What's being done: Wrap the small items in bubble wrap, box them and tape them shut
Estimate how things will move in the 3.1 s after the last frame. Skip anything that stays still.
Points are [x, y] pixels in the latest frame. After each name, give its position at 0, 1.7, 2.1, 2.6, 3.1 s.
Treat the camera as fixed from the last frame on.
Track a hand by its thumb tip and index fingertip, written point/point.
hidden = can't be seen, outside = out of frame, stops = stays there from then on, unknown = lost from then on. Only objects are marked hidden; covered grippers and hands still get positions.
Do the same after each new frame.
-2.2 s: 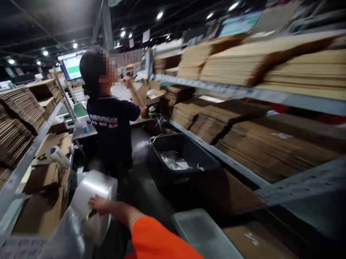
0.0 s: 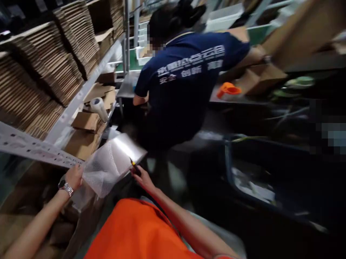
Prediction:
yellow and black utility knife: [134, 168] [59, 135] [47, 136] [42, 124] [66, 166]
bubble wrap roll with loose end: [110, 165] [60, 174] [70, 169] [62, 166] [83, 154]
left hand: [77, 177]/[80, 175] outside [53, 159]/[45, 157] [14, 157]/[21, 148] [22, 143]/[37, 135]
right hand: [131, 173]/[131, 172] [53, 152]/[60, 141] [37, 152]/[46, 144] [28, 135]/[39, 127] [67, 180]/[61, 174]

